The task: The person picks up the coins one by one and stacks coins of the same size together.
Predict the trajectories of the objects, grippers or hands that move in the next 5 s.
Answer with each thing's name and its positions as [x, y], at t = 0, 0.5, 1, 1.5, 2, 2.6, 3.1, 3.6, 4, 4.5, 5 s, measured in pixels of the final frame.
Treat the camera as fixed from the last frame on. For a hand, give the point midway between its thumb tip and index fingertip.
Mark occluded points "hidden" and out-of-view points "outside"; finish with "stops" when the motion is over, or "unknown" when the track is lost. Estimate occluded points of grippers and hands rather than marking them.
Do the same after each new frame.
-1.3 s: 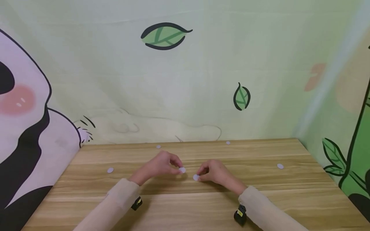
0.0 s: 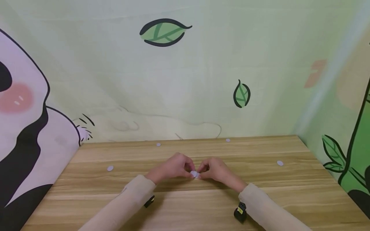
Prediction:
right hand: [195, 170] [195, 170] [194, 170] [195, 170] [196, 171] [197, 170] [197, 171] [197, 170] [197, 171] [199, 168] [212, 162]

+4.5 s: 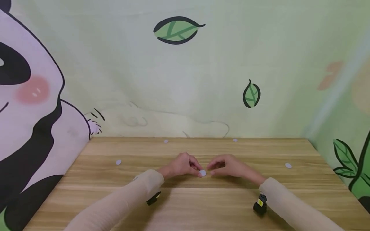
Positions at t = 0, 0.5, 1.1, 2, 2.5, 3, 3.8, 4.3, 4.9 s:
right hand: [206, 167] [219, 161] [240, 155] [258, 153] [262, 157] [270, 157] [279, 158] [278, 160] [276, 161]

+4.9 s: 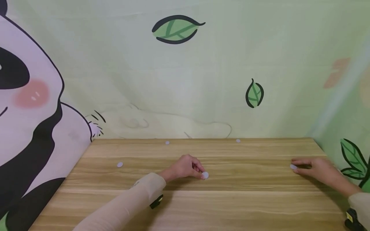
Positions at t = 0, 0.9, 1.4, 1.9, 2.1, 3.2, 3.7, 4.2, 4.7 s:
medium silver coin: [294, 167] [293, 167] [292, 168] [292, 168] [292, 168] [290, 166] [288, 166] [284, 166] [280, 166]
right hand: [280, 162] [281, 163] [281, 162] [280, 163] [280, 163] [279, 162] [276, 162] [272, 163] [268, 162]

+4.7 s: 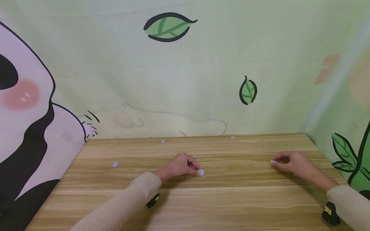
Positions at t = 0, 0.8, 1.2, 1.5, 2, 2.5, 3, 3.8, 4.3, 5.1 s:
medium silver coin: [273, 162] [264, 163] [261, 164] [259, 165] [255, 165] [243, 169] [238, 171] [232, 169] [226, 169] [217, 171]
right hand: [262, 158] [254, 160] [251, 161] [249, 161] [246, 161] [236, 165] [231, 168] [225, 166] [220, 166] [210, 167]

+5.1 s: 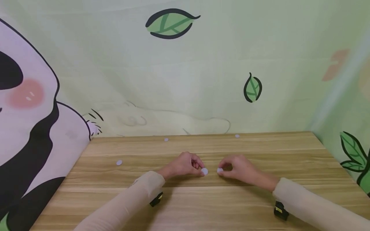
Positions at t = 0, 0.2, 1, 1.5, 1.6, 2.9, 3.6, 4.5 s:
left hand: [200, 167] [200, 168] [201, 167] [197, 166] [196, 166] [155, 154] [135, 148] [120, 155]

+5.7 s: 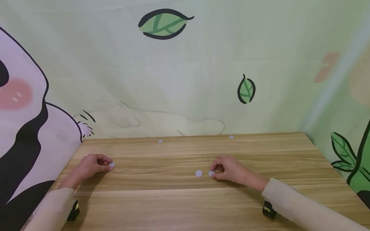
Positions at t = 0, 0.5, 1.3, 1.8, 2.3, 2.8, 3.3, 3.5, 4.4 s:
medium silver coin: [112, 165] [112, 165] [112, 165] [112, 165] [112, 166] [112, 166] [113, 165] [115, 164] [125, 163]
left hand: [116, 162] [117, 162] [117, 162] [117, 162] [117, 162] [117, 162] [119, 161] [120, 161] [129, 159]

